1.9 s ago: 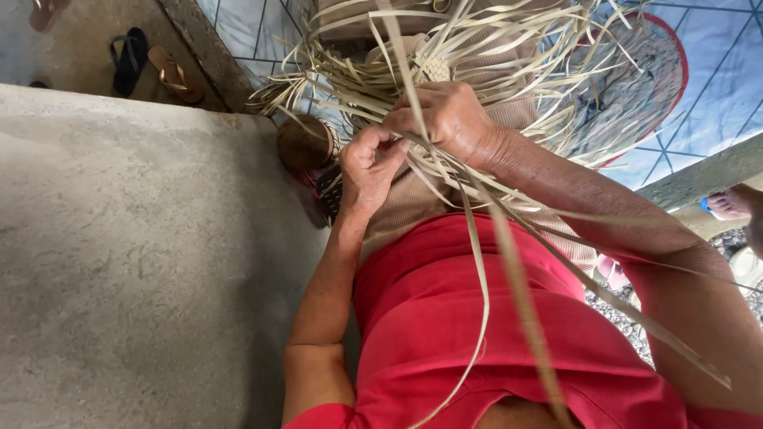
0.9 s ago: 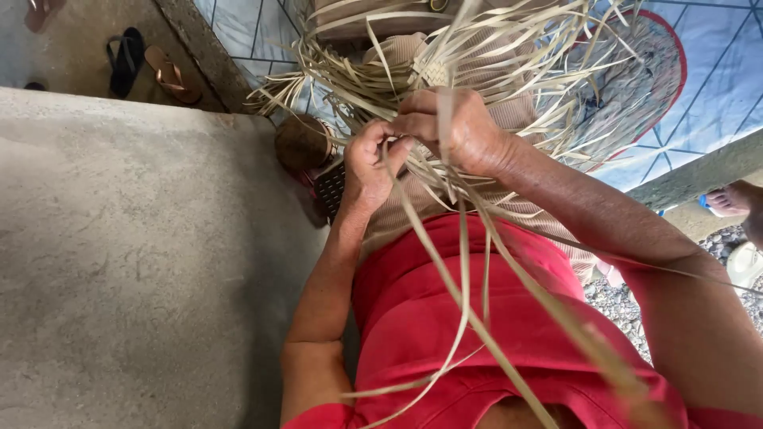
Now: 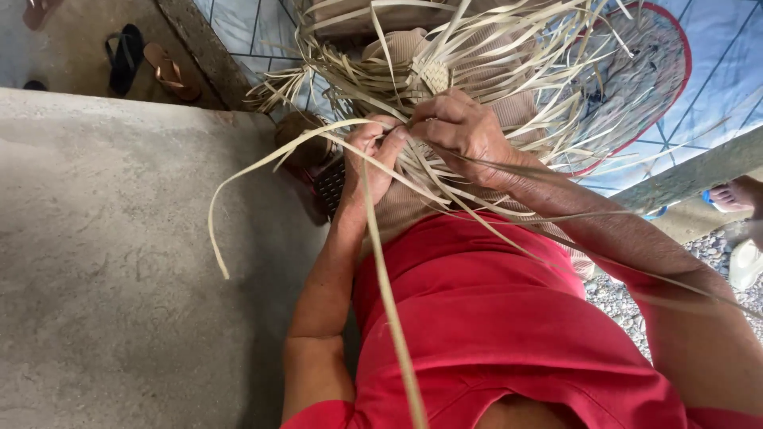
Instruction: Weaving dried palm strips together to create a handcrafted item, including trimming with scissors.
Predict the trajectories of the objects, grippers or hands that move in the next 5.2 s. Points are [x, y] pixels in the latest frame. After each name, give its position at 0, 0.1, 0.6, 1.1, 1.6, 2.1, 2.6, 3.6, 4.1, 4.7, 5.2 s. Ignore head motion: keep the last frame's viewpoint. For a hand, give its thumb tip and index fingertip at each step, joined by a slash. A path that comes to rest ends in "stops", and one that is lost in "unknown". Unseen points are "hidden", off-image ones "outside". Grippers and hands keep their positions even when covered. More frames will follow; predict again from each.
partly woven palm piece: [427, 101] [426, 101] [421, 118] [422, 107] [421, 124] [427, 127] [426, 112] [432, 110] [418, 122] [418, 121] [428, 126]
left hand: [406, 130]/[404, 131] [404, 129]/[402, 129] [404, 140]/[376, 129] [401, 130]/[404, 121] [411, 135]/[406, 127] [412, 137]/[410, 128] [401, 117]/[404, 125] [415, 118]/[409, 114] [208, 86]/[230, 92] [404, 146]/[386, 146] [412, 135]/[389, 152]
right hand: [415, 133]/[410, 134] [421, 134]/[416, 132] [403, 116]/[398, 114] [416, 138]/[412, 125] [402, 109]/[404, 111] [406, 109]/[404, 114] [405, 190]/[400, 128] [424, 195]/[432, 131] [443, 167]/[451, 172] [409, 225]/[416, 221] [481, 92]/[498, 122]

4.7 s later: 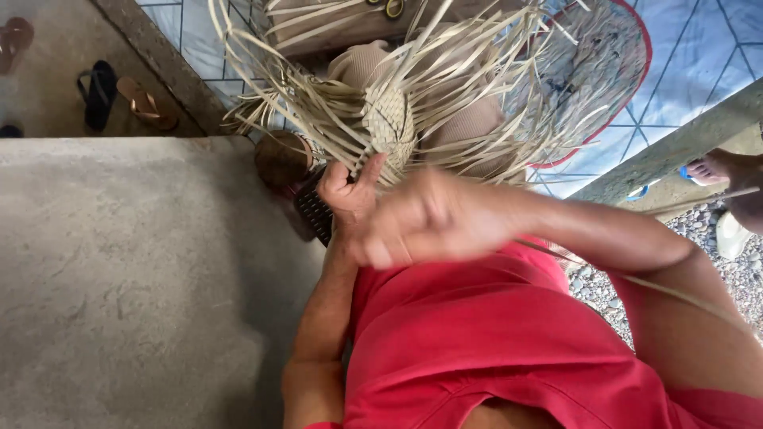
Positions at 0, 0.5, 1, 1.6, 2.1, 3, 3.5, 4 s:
left hand: [376, 157]/[359, 159] [381, 146]/[361, 165] [388, 147]/[370, 159] [384, 143]/[367, 153] [371, 140]/[357, 153] [371, 139]/[356, 156] [376, 142]/[362, 155] [375, 146]/[359, 156]
right hand: [376, 243]/[383, 237] [445, 97]/[467, 124] [642, 174]/[625, 164] [479, 173]/[457, 153] [405, 57]/[408, 29] outside outside outside

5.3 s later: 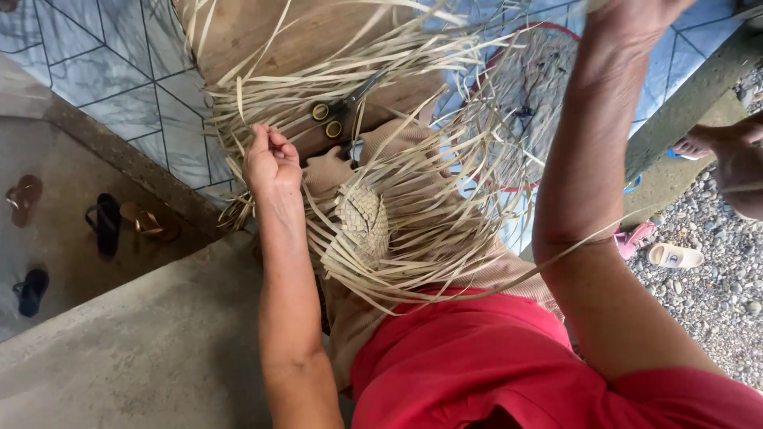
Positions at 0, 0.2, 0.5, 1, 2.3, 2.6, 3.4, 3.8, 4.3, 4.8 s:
long dried palm strip: [393, 6] [335, 34] [340, 97] [332, 44] [371, 146] [283, 178] [338, 166] [293, 187] [298, 193] [325, 191]
left hand: [253, 118]/[261, 123] [262, 127]/[268, 126] [305, 111]/[307, 115] [270, 101]/[272, 99] [218, 177]/[232, 169] [314, 175]/[325, 171] [224, 177]/[232, 170] [325, 184]/[338, 186] [283, 184]/[291, 180] [311, 167]/[308, 167]

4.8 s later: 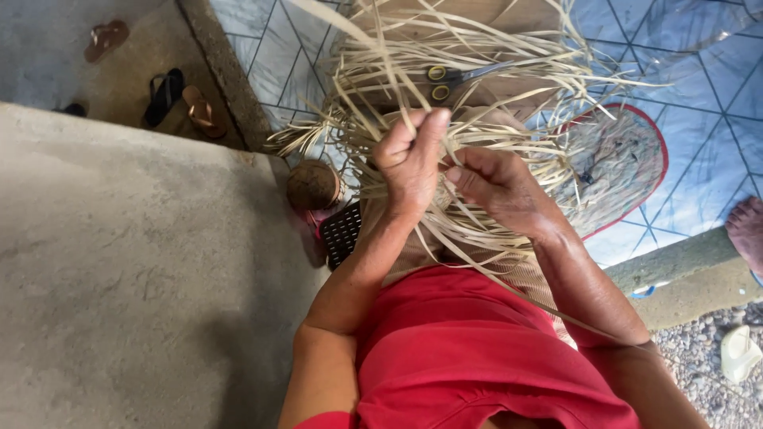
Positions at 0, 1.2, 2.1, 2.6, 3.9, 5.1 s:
black and yellow scissors: [459, 77] [459, 77] [459, 77] [459, 77] [447, 75] [494, 101]
long dried palm strip: [439, 137] [485, 130] [436, 120] [440, 150] [533, 89] [496, 110]
left hand: [442, 108]/[438, 108] [481, 145]/[485, 131] [411, 144]/[418, 150] [374, 199]/[378, 205] [431, 85]/[435, 77] [485, 123]/[483, 148]
right hand: [454, 175]/[446, 177] [491, 142]/[504, 139] [466, 172]/[471, 153] [492, 110]/[488, 123] [526, 102]/[525, 104] [475, 137]/[473, 137]

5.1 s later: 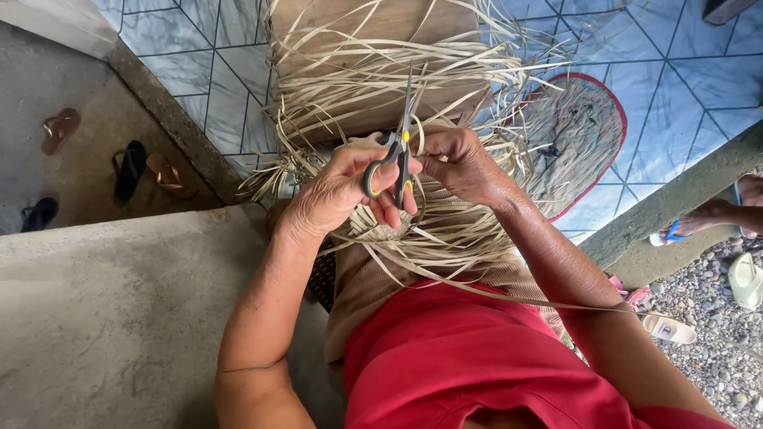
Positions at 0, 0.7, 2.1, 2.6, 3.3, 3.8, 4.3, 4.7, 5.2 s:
black and yellow scissors: [399, 145] [388, 88] [383, 73] stops
long dried palm strip: [421, 137] [473, 116] [524, 61] [512, 85] [430, 129] [460, 169] [483, 142] hidden hidden
long dried palm strip: hidden hidden [336, 18] outside [334, 127] [383, 155] [470, 140] [374, 182] [371, 182]
left hand: [395, 169]/[407, 183] [377, 99]/[371, 87] [311, 26]/[310, 26] outside/[315, 3] [421, 142]/[423, 140] [311, 141]/[316, 151] [222, 172]/[206, 160] [381, 189]/[377, 177] [306, 224]/[299, 218]
right hand: [408, 166]/[407, 166] [472, 126]/[468, 128] [534, 74]/[533, 65] [519, 94]/[516, 85] [437, 148]/[428, 139] [468, 177]/[467, 183] [485, 153]/[486, 154] [396, 189]/[391, 186] [451, 137]/[441, 139]

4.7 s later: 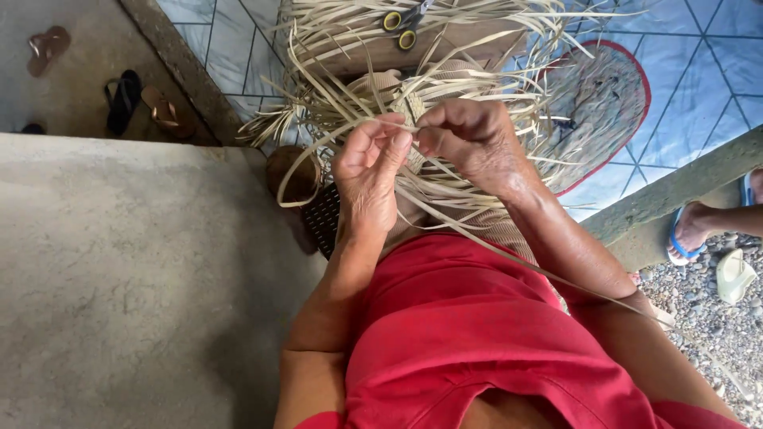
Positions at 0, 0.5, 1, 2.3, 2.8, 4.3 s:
long dried palm strip: [399, 126] [394, 128] [378, 118] [351, 98] [331, 111] [398, 121]
left hand: [407, 134]/[403, 122] [322, 157]/[316, 149] [210, 174]/[213, 182] [289, 68]/[299, 63] [217, 61]/[222, 65] [345, 145]/[352, 143]
right hand: [422, 138]/[417, 133] [482, 96]/[471, 96] [586, 58]/[572, 54] [468, 190]/[466, 185] [540, 197]/[526, 188] [465, 135]/[457, 120]

